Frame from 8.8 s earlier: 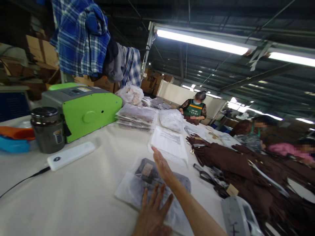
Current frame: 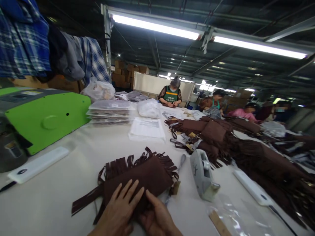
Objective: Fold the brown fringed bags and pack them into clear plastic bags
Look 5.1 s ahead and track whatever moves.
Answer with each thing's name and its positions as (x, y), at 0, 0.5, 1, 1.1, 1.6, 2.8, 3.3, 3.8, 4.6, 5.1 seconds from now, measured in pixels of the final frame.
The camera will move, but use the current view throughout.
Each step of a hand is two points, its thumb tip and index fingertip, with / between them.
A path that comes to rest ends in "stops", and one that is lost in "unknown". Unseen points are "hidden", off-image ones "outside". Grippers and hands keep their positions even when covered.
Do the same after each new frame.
brown fringed bag: (138, 184) (153, 151) (139, 182) (142, 184) (142, 181) (145, 178) (154, 197) (144, 139) (140, 183) (145, 183)
left hand: (125, 217)/(143, 188) (152, 188)/(154, 163) (154, 224)/(157, 211) (145, 213)/(153, 194) (118, 198)/(120, 183) (120, 182)/(127, 180) (100, 189)/(111, 184) (115, 132)/(118, 135) (79, 221)/(92, 201) (78, 210)/(83, 201)
right hand: (148, 189)/(143, 189) (154, 131)/(152, 127) (143, 183)/(137, 175) (161, 170)/(159, 163) (164, 163)/(162, 166) (158, 193)/(151, 176) (186, 179)/(186, 181) (170, 140)/(170, 142) (131, 183)/(129, 162) (120, 196)/(120, 177)

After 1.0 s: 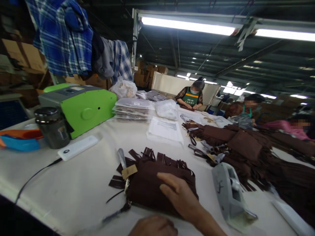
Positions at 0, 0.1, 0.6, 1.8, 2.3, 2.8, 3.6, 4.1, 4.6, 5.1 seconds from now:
brown fringed bag: (158, 185) (161, 188) (160, 185) (162, 181) (178, 208) (165, 142) (159, 186) (163, 187) (166, 190) (167, 189)
left hand: outside/(177, 223) (162, 220)/(171, 201) (135, 195)/(138, 181) (139, 180)/(145, 179) (125, 184)/(135, 182) (139, 131)/(142, 133) (103, 207)/(114, 191) (103, 197)/(107, 189) outside/(132, 228) (131, 209)/(130, 213)
right hand: (163, 188)/(157, 178) (182, 178)/(178, 169) (185, 171)/(181, 173) (175, 201)/(168, 181) (217, 199)/(218, 201) (194, 147)/(193, 149) (152, 185)/(151, 163) (139, 194)/(139, 174) (142, 190)/(141, 175) (140, 215)/(136, 189)

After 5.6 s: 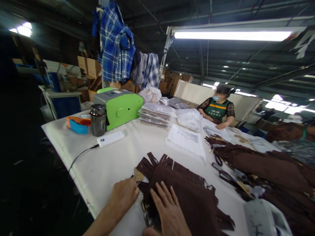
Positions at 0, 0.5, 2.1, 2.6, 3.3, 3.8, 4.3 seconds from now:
right hand: (150, 224)/(151, 190) (154, 215)/(149, 194) unknown

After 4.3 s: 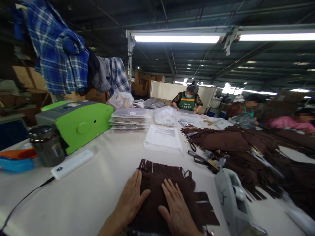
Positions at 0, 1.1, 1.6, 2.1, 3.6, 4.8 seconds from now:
brown fringed bag: (163, 200) (166, 185) (164, 186) (161, 187) (162, 198) (160, 195)
right hand: (163, 205)/(162, 183) (194, 218)/(192, 217) unknown

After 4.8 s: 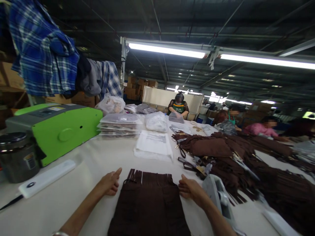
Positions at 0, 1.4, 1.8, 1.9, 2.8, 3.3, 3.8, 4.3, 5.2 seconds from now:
left hand: (125, 165)/(120, 179) (144, 207)/(143, 211) (119, 206)/(132, 191) (118, 201)/(134, 185) (116, 202)/(127, 192) (120, 216)/(131, 208) (118, 220)/(127, 217) (132, 221)/(134, 193) (157, 213)/(162, 188)
right hand: (181, 172)/(179, 182) (158, 208)/(155, 205) (162, 225)/(156, 209) (154, 210)/(153, 184) (137, 197)/(129, 195) (139, 199)/(135, 202) (134, 192)/(128, 193) outside (180, 216)/(180, 218)

